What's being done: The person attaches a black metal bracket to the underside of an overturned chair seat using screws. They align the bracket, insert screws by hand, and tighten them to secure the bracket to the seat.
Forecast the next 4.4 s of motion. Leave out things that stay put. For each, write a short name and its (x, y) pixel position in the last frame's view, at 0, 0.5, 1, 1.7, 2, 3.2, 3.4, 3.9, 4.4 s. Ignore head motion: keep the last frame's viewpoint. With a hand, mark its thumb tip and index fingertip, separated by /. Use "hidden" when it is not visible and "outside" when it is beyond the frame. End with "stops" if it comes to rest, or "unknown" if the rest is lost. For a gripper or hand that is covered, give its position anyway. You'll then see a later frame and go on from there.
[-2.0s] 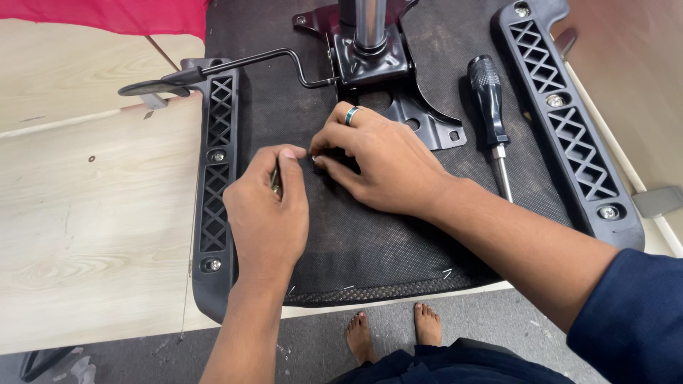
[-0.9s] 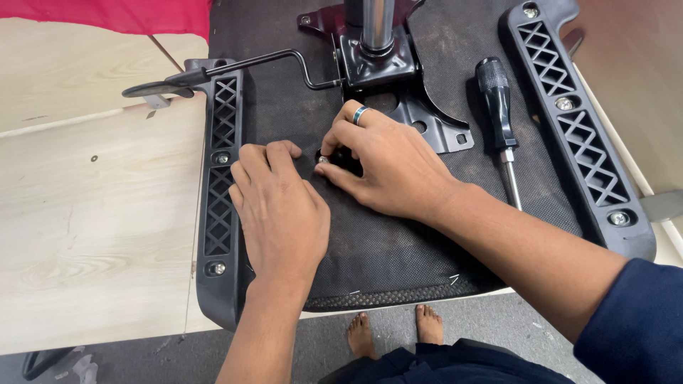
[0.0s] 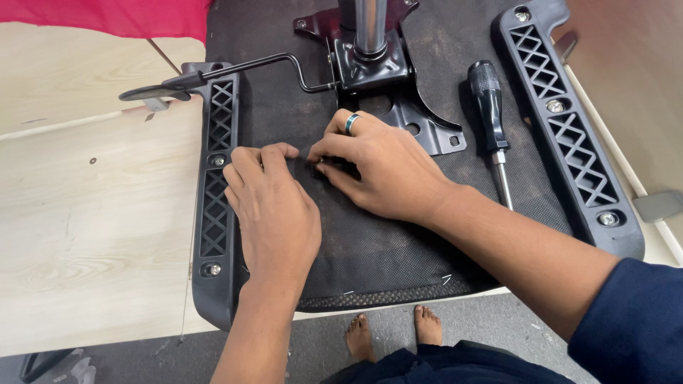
left hand: (292, 182)/(286, 151) (291, 184)/(295, 155) (286, 168)/(299, 155) (285, 172)/(302, 165) (282, 162)/(301, 157) (279, 133)/(288, 125) (255, 133)/(268, 126) (282, 157)/(294, 150) (336, 141)/(330, 127)
right hand: (318, 172)/(314, 157) (315, 176)/(323, 151) (320, 173)/(322, 156) (320, 174)/(325, 159) (318, 175)/(326, 158) (322, 172)/(318, 157) (322, 179)/(330, 162) (324, 175)/(323, 158) (353, 144)/(337, 159)

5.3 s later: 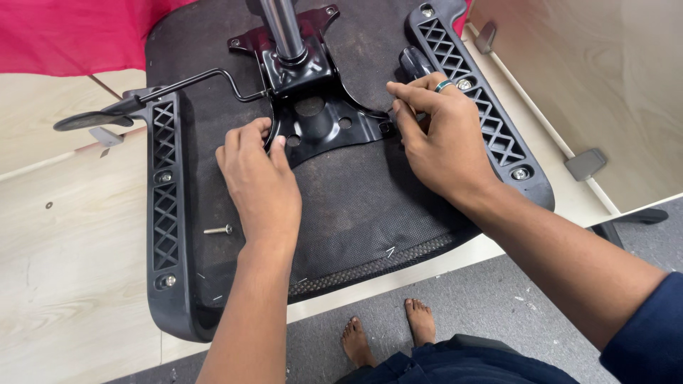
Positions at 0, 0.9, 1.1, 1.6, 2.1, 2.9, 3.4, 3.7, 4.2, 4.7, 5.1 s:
silver screw: (392, 111) (385, 122) (381, 124) (376, 124) (377, 126) (381, 126) (381, 127) (382, 125) (384, 127) (378, 127) (384, 127)
left hand: (279, 141)/(267, 124) (264, 140)/(268, 130) (265, 139)/(268, 129) (272, 132)/(267, 120) (271, 134)/(275, 119) (273, 134)/(276, 118) (273, 131)/(275, 118) (273, 132)/(272, 110) (275, 132)/(268, 106) (297, 156)/(256, 142) (301, 157)/(258, 142)
right hand: (396, 103)/(387, 87) (389, 119)/(381, 107) (383, 123)/(379, 110) (378, 128)/(373, 115) (383, 128)/(377, 120) (385, 126)/(381, 111) (381, 133)/(376, 122) (383, 136)/(380, 113) (387, 129)/(385, 123) (380, 130)/(389, 125) (382, 132)/(394, 124)

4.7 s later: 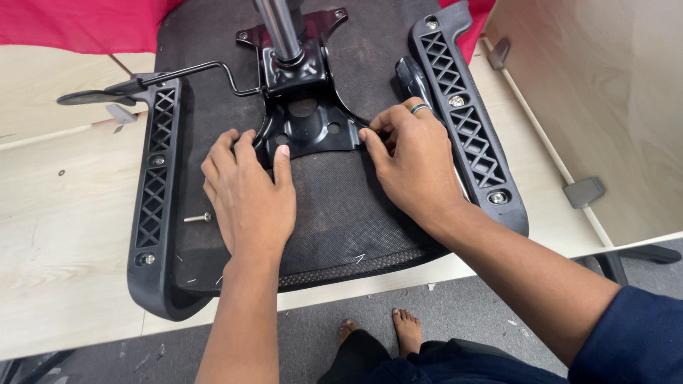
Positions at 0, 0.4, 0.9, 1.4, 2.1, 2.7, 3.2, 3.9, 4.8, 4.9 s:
left hand: (284, 152)/(247, 134) (288, 153)/(249, 135) (289, 155)/(249, 137) (290, 156)/(251, 137) (292, 155)/(251, 133) (297, 171)/(243, 137) (296, 155)/(250, 125) stops

